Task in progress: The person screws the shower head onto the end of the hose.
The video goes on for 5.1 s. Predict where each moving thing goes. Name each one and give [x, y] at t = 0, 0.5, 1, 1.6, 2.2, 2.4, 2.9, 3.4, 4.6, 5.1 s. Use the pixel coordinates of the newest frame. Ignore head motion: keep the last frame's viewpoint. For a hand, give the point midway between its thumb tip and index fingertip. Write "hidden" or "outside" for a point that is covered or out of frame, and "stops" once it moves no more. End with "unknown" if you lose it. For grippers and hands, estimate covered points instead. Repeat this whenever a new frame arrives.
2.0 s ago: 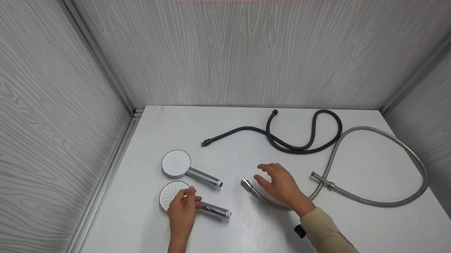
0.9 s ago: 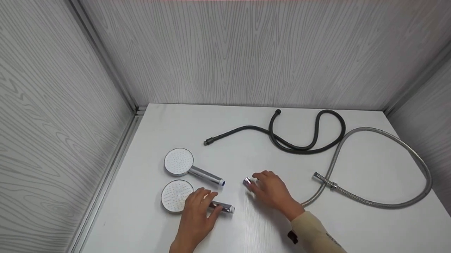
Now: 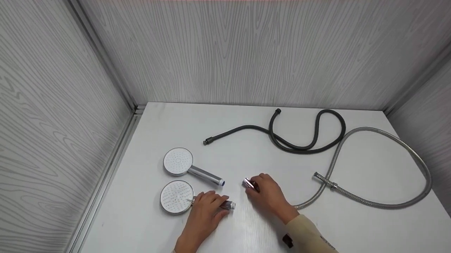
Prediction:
right hand: [246, 183] [244, 187] [242, 190] [239, 194] [238, 195] stops

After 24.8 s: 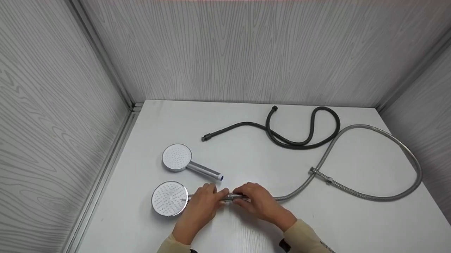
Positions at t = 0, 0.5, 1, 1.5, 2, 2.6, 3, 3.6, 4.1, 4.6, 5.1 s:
left hand: [223, 194] [223, 196] [223, 195] [223, 196] [224, 197] [224, 199] [224, 200] [225, 200] [220, 194] [214, 179] [208, 171]
right hand: [230, 194] [230, 194] [230, 194] [231, 196] [231, 197] [232, 199] [232, 200] [232, 200] [231, 199] [229, 188] [228, 173]

